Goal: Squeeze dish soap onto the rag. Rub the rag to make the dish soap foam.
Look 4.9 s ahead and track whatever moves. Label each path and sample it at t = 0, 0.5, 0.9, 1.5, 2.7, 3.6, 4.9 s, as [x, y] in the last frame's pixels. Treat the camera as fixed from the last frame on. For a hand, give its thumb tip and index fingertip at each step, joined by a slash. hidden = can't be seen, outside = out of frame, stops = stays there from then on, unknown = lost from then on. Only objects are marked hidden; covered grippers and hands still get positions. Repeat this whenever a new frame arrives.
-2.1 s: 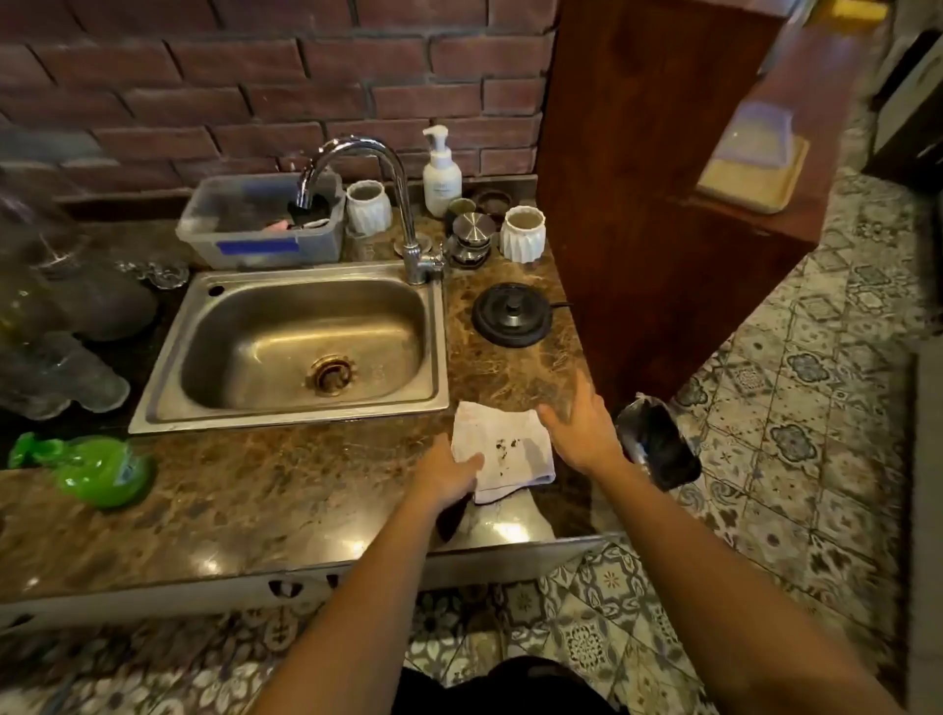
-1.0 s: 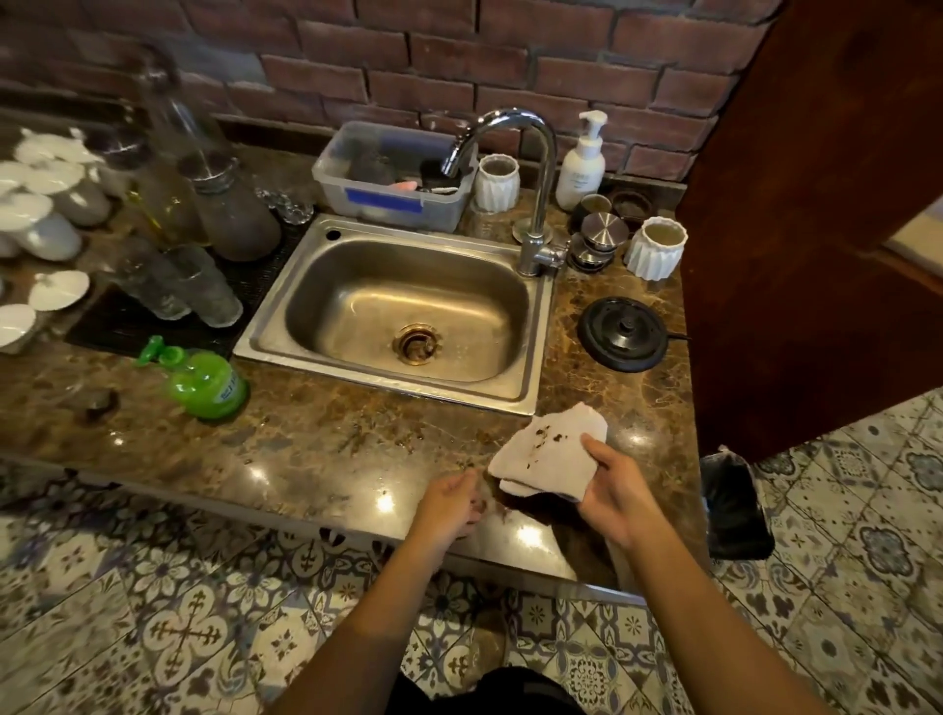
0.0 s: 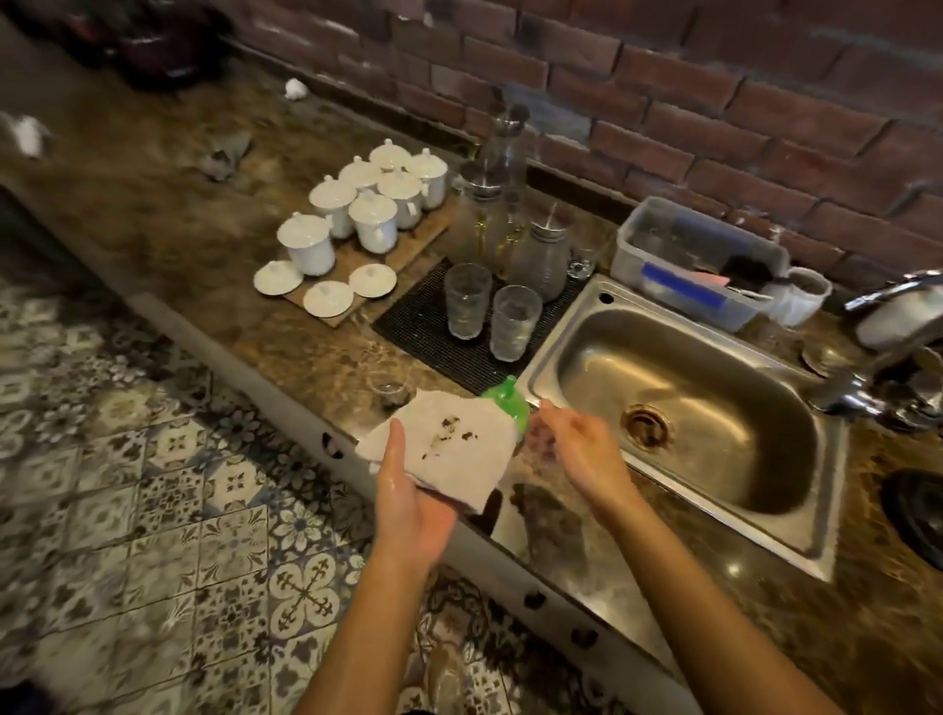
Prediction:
white rag: [448, 444] [484, 440] [486, 431] [487, 438] [781, 399] [718, 383] [714, 394]
left hand: [401, 422]/[437, 410] [455, 400]/[488, 404] [458, 392]/[487, 394] [459, 400]/[486, 400] [768, 364]/[772, 362] [704, 354]/[694, 348] [711, 349]/[721, 373]
right hand: [539, 396]/[523, 431] [492, 336]/[483, 372] [490, 346]/[474, 375] [493, 342]/[485, 374] [856, 412]/[811, 396] [757, 377]/[741, 377] [745, 361]/[710, 377]

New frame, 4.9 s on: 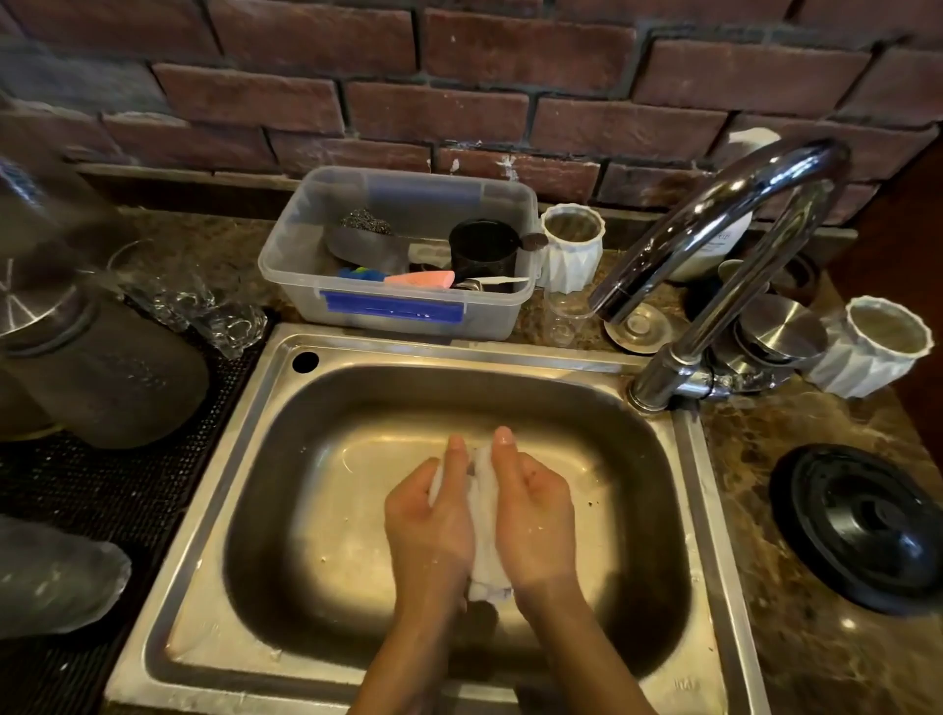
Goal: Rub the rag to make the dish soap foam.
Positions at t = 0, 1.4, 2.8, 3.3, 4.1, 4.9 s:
white rag: [483, 516] [499, 476] [469, 455] [450, 448] [439, 450] [491, 458]
left hand: [449, 433]/[483, 466] [463, 410]/[500, 432] [458, 405]/[481, 423] [419, 393]/[442, 414] [412, 381]/[435, 394] [450, 386]/[471, 408]
right hand: [512, 426]/[476, 469] [513, 401]/[488, 459] [503, 408]/[465, 455] [474, 409]/[447, 461] [460, 407]/[434, 468] [492, 386]/[484, 444]

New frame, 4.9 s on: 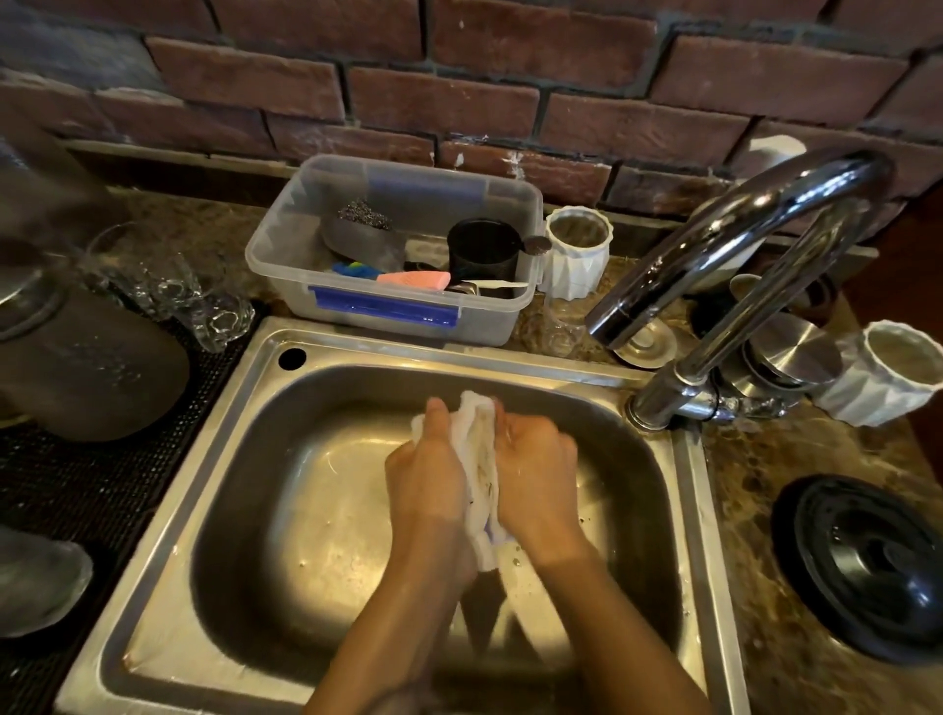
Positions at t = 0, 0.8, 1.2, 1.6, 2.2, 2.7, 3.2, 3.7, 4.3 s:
white rag: [476, 475] [456, 488] [478, 465] [455, 444] [429, 443] [430, 434] [435, 451] [451, 431] [487, 461]
left hand: [437, 395]/[459, 419] [447, 415]/[480, 432] [474, 412]/[444, 405] [435, 407]/[444, 430] [412, 406]/[425, 426] [416, 409]/[432, 425] [406, 404]/[426, 413] [448, 398]/[462, 409] [474, 409]/[498, 418]
right hand: [482, 398]/[469, 459] [482, 415]/[471, 488] [526, 383]/[498, 446] [473, 393]/[445, 461] [452, 418]/[422, 470] [451, 408]/[423, 463] [454, 396]/[433, 458] [475, 398]/[449, 461] [512, 393]/[490, 466]

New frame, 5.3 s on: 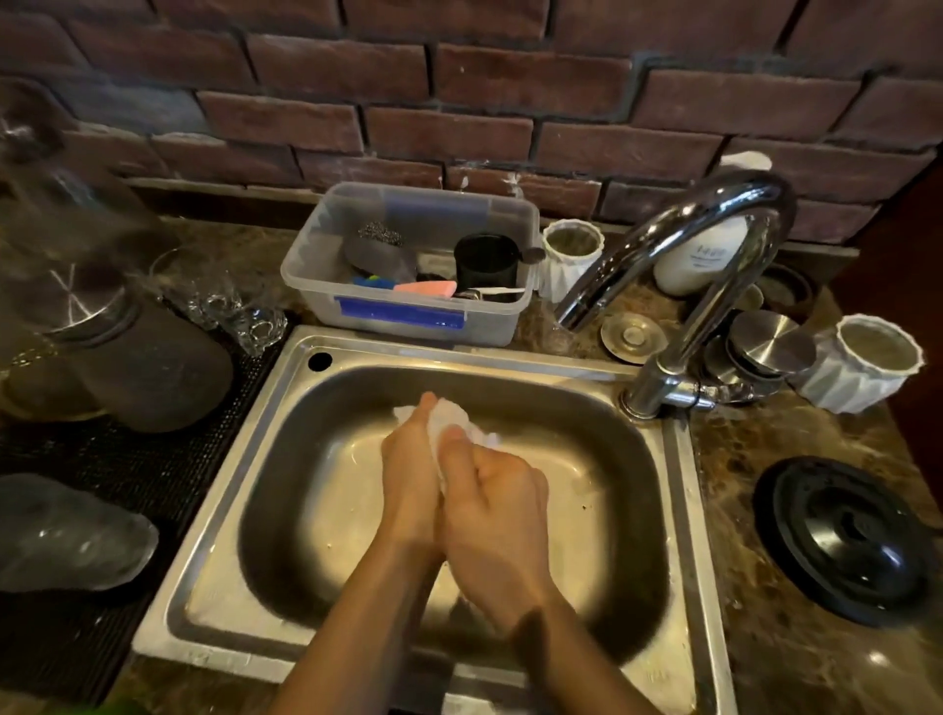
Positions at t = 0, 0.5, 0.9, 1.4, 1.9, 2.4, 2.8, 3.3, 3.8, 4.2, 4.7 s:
white rag: [445, 427] [475, 435] [479, 447] [485, 462] [463, 470] [510, 415] [497, 448] [486, 456] [506, 420] [516, 419] [504, 435]
left hand: [442, 393]/[469, 410] [399, 401]/[439, 402] unknown
right hand: [447, 423]/[423, 492] [545, 395]/[497, 395] unknown

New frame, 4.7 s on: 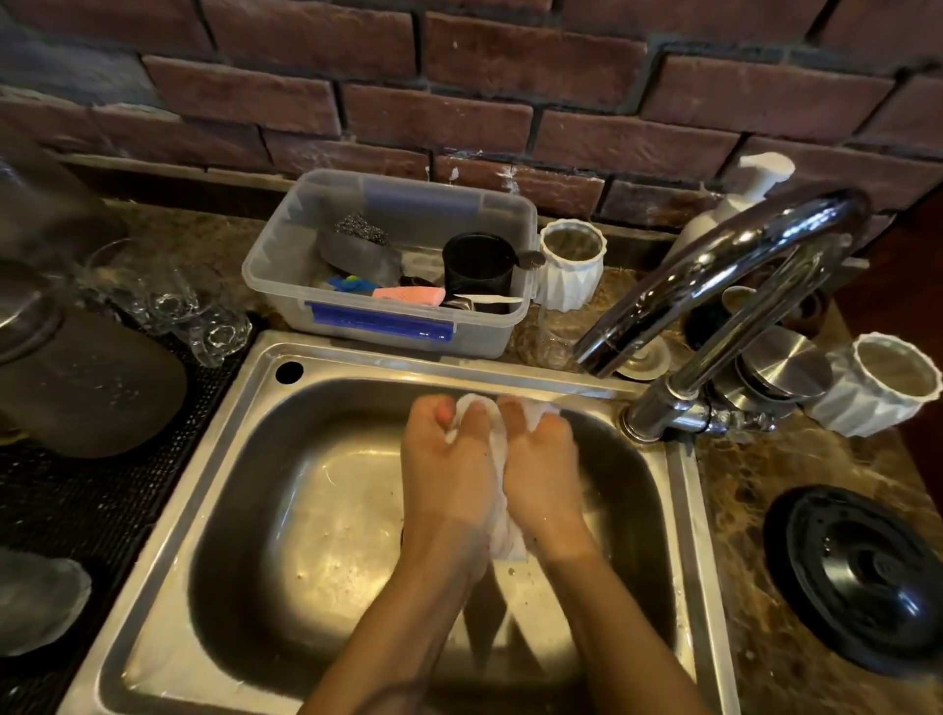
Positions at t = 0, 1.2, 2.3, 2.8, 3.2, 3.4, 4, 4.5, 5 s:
white rag: [498, 472] [477, 486] [496, 467] [520, 483] [510, 473] [513, 440] [510, 442] [487, 450] [482, 471]
left hand: [477, 393]/[480, 396] [444, 368]/[445, 381] [484, 418]/[518, 449] [500, 427]/[526, 453] unknown
right hand: [499, 389]/[486, 429] [489, 399]/[461, 443] [529, 390]/[503, 441] [524, 422]/[501, 443] [530, 384]/[510, 434] [524, 386]/[497, 414] [540, 397]/[517, 439] [485, 448]/[468, 488] [509, 420]/[484, 461]

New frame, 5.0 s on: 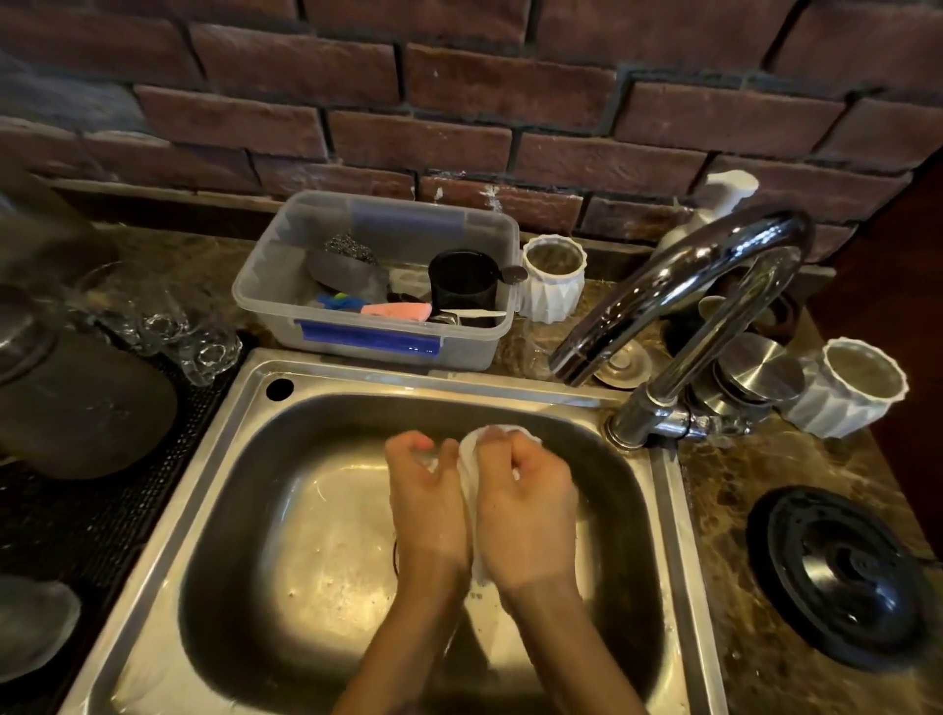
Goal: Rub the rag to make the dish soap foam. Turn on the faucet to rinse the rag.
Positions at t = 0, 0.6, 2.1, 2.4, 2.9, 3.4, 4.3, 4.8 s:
white rag: [470, 479] [489, 515] [492, 503] [489, 481] [503, 472] [490, 512] [435, 597] [422, 573]
left hand: [457, 434]/[438, 426] [446, 386]/[476, 411] [469, 412]/[505, 424] [457, 395]/[495, 410] [464, 388]/[502, 409] [453, 436]/[482, 456] [423, 488]/[448, 499] [408, 488]/[429, 502]
right hand: [494, 430]/[470, 469] [476, 400]/[456, 434] [509, 437]/[475, 484] [556, 392]/[531, 461] [686, 373]/[701, 431] [591, 449]/[582, 494] [435, 500]/[415, 524] [424, 495]/[410, 525]

